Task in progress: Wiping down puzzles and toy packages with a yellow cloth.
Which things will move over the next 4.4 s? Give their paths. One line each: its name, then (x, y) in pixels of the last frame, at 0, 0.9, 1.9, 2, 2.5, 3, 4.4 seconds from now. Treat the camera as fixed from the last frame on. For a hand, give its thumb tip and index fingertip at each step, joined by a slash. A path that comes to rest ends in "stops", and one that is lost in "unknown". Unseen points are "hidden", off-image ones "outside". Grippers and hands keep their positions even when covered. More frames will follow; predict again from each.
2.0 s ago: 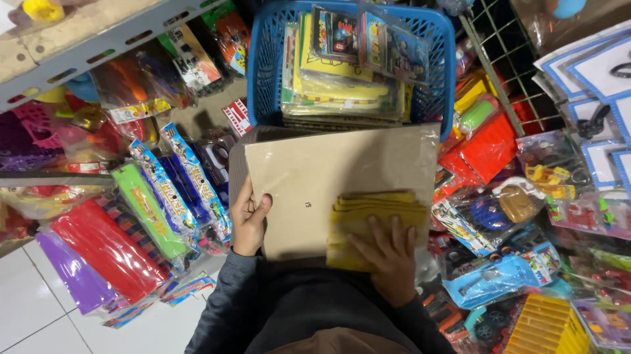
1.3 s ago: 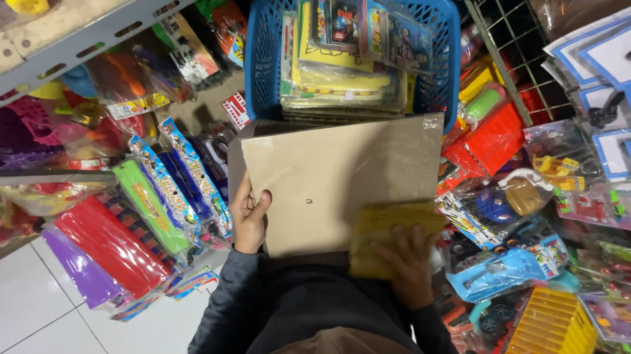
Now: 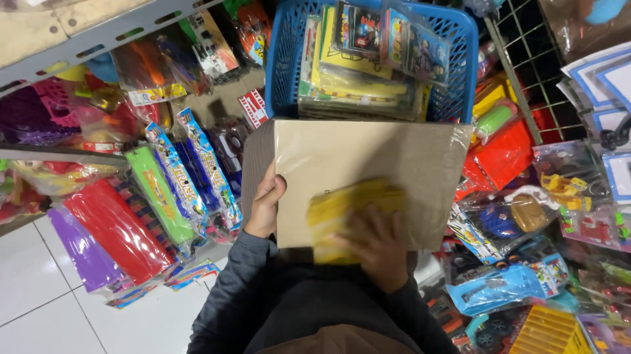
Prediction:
folded yellow cloth: (355, 218) (314, 221) (316, 199) (322, 183) (324, 156) (343, 141) (350, 179)
left hand: (282, 179)/(286, 153) (280, 178)/(285, 154) (266, 175)/(290, 163) (267, 178)/(289, 167) (284, 184)/(288, 161) (289, 188)/(288, 161) (293, 190)/(286, 155)
right hand: (359, 246)/(338, 232) (326, 246)/(302, 237) (328, 220)/(298, 206) (329, 212)/(302, 196) (335, 186)/(302, 160) (344, 181)/(313, 147) (356, 206)/(333, 186)

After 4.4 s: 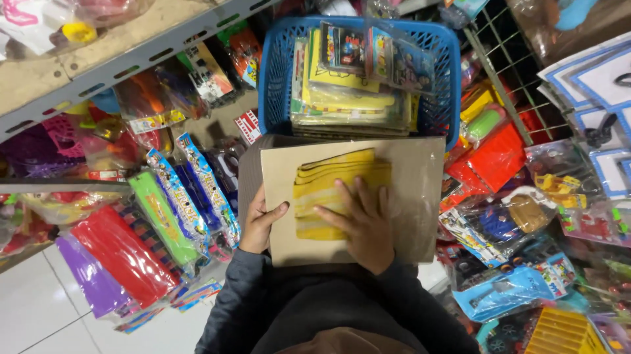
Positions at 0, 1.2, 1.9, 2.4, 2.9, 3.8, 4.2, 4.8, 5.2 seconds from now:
folded yellow cloth: (341, 194) (416, 191) (418, 200) (385, 232) (410, 232) (378, 234) (381, 220) (364, 220) (353, 211)
left hand: (287, 207)/(279, 174) (289, 209)/(279, 176) (281, 207)/(269, 176) (278, 201)/(265, 170) (277, 199)/(264, 169) (276, 202)/(262, 170) (278, 200)/(265, 168) (279, 199)/(269, 170) (277, 199)/(249, 161)
right hand: (349, 219)/(325, 202) (404, 235)/(391, 196) (409, 238)/(396, 206) (388, 253)/(368, 236) (404, 262)/(388, 236) (384, 261)/(359, 250) (374, 253)/(352, 237) (365, 255)/(342, 239) (349, 249)/(324, 232)

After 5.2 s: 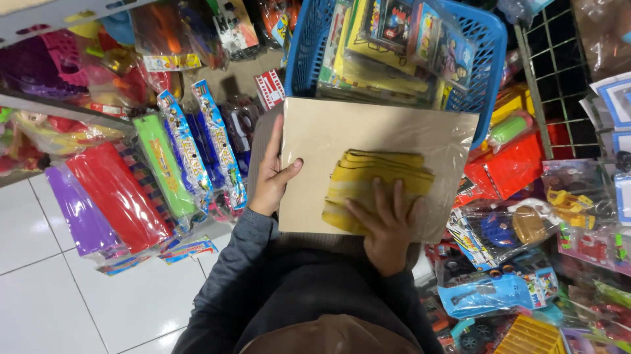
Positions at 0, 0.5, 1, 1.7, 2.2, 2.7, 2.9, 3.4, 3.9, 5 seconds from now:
folded yellow cloth: (378, 191) (314, 216) (320, 189) (332, 150) (353, 121) (346, 152) (382, 141) (376, 145) (442, 145) (380, 209)
left hand: (302, 163)/(279, 118) (292, 159)/(280, 119) (264, 146)/(288, 119) (300, 194)/(289, 126) (303, 190)/(296, 134) (296, 190)/(284, 129) (297, 188)/(284, 128) (299, 184)/(282, 126) stops
right hand: (365, 228)/(344, 206) (332, 238)/(304, 233) (331, 216)/(307, 208) (338, 179)/(311, 161) (340, 165)/(316, 135) (355, 186)/(326, 162) (371, 180)/(351, 149) (384, 181)/(357, 156) (421, 187)/(412, 152) (378, 237)/(363, 214)

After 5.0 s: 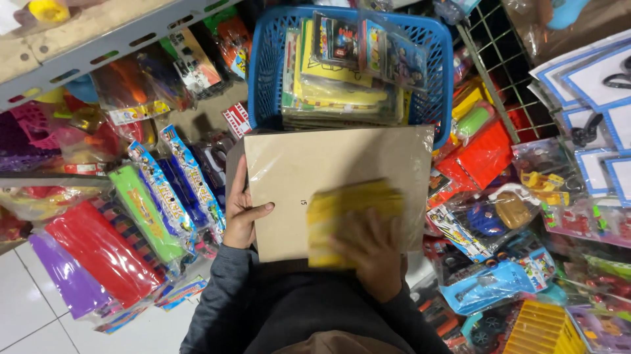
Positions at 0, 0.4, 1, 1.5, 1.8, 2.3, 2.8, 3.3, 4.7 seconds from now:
plastic-wrapped number puzzle board: (340, 194) (340, 194) (337, 190) (333, 180) (332, 179) (332, 181) (335, 178) (335, 180) (370, 171)
folded yellow cloth: (354, 222) (420, 190) (401, 200) (366, 221) (370, 225) (397, 215) (344, 230) (323, 214) (379, 225)
left hand: (273, 212)/(246, 157) (274, 210)/(243, 157) (273, 204)/(243, 155) (267, 199)/(242, 152) (267, 199)/(244, 155) (267, 200)/(244, 154) (268, 200)/(247, 156) (267, 201)/(249, 156) (267, 180)/(284, 138)
right hand: (358, 250)/(338, 230) (409, 226)/(396, 201) (391, 233)/(374, 208) (376, 245)/(352, 227) (376, 245)/(355, 231) (390, 246)/(373, 222) (358, 253)/(330, 241) (326, 240)/(301, 230) (405, 233)/(413, 220)

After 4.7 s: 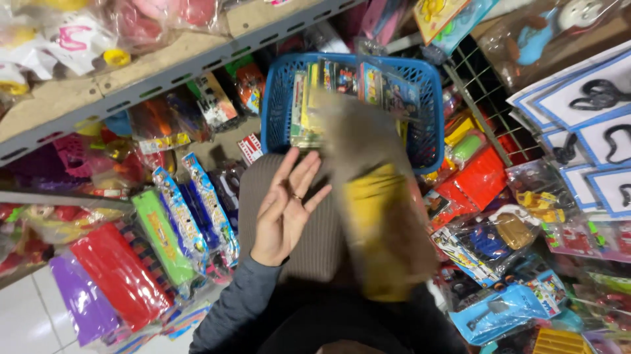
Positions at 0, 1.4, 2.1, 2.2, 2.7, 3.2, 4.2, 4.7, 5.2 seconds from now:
plastic-wrapped number puzzle board: (370, 182) (346, 193) (347, 195) (348, 196) (347, 201) (350, 194) (344, 197) (347, 196) (344, 201)
folded yellow cloth: (380, 231) (380, 212) (358, 206) (379, 203) (387, 227) (315, 228) (399, 182) (342, 252) (348, 207)
left hand: (280, 184)/(294, 151) (288, 213)/(281, 192) (286, 210)/(286, 193) (286, 210)/(286, 193) (281, 210)/(281, 194) (255, 203)/(279, 195) (265, 207)/(277, 204) (265, 206)/(278, 204) (263, 207)/(279, 198)
right hand: (404, 239)/(410, 225) (381, 243)/(374, 208) (370, 232)/(355, 202) (375, 242)/(359, 211) (378, 262)/(367, 232) (322, 255)/(300, 240) (377, 226)/(370, 193) (354, 270)/(338, 252) (334, 241)/(318, 215)

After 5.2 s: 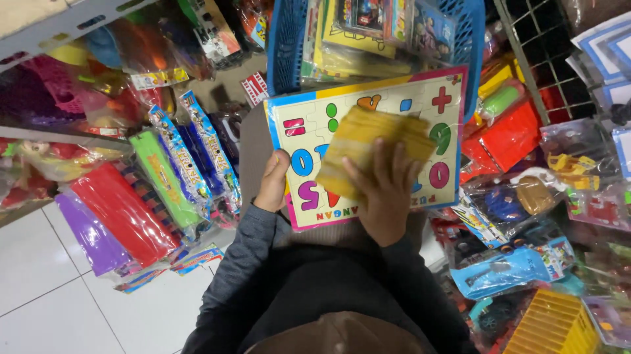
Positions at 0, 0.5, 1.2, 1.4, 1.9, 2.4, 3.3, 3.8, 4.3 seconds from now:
plastic-wrapped number puzzle board: (369, 149) (348, 153) (347, 107) (394, 31) outside outside outside outside outside
folded yellow cloth: (377, 155) (480, 138) hidden hidden hidden hidden (445, 1) stops
left hand: (281, 153)/(298, 144) (254, 161)/(268, 148) (236, 130)/(260, 112) (288, 77)/(309, 54) outside outside outside outside outside
right hand: (358, 192)/(342, 164) (470, 159)/(477, 137) (428, 90)/(417, 75) (517, 67)/(480, 47) outside outside outside unknown

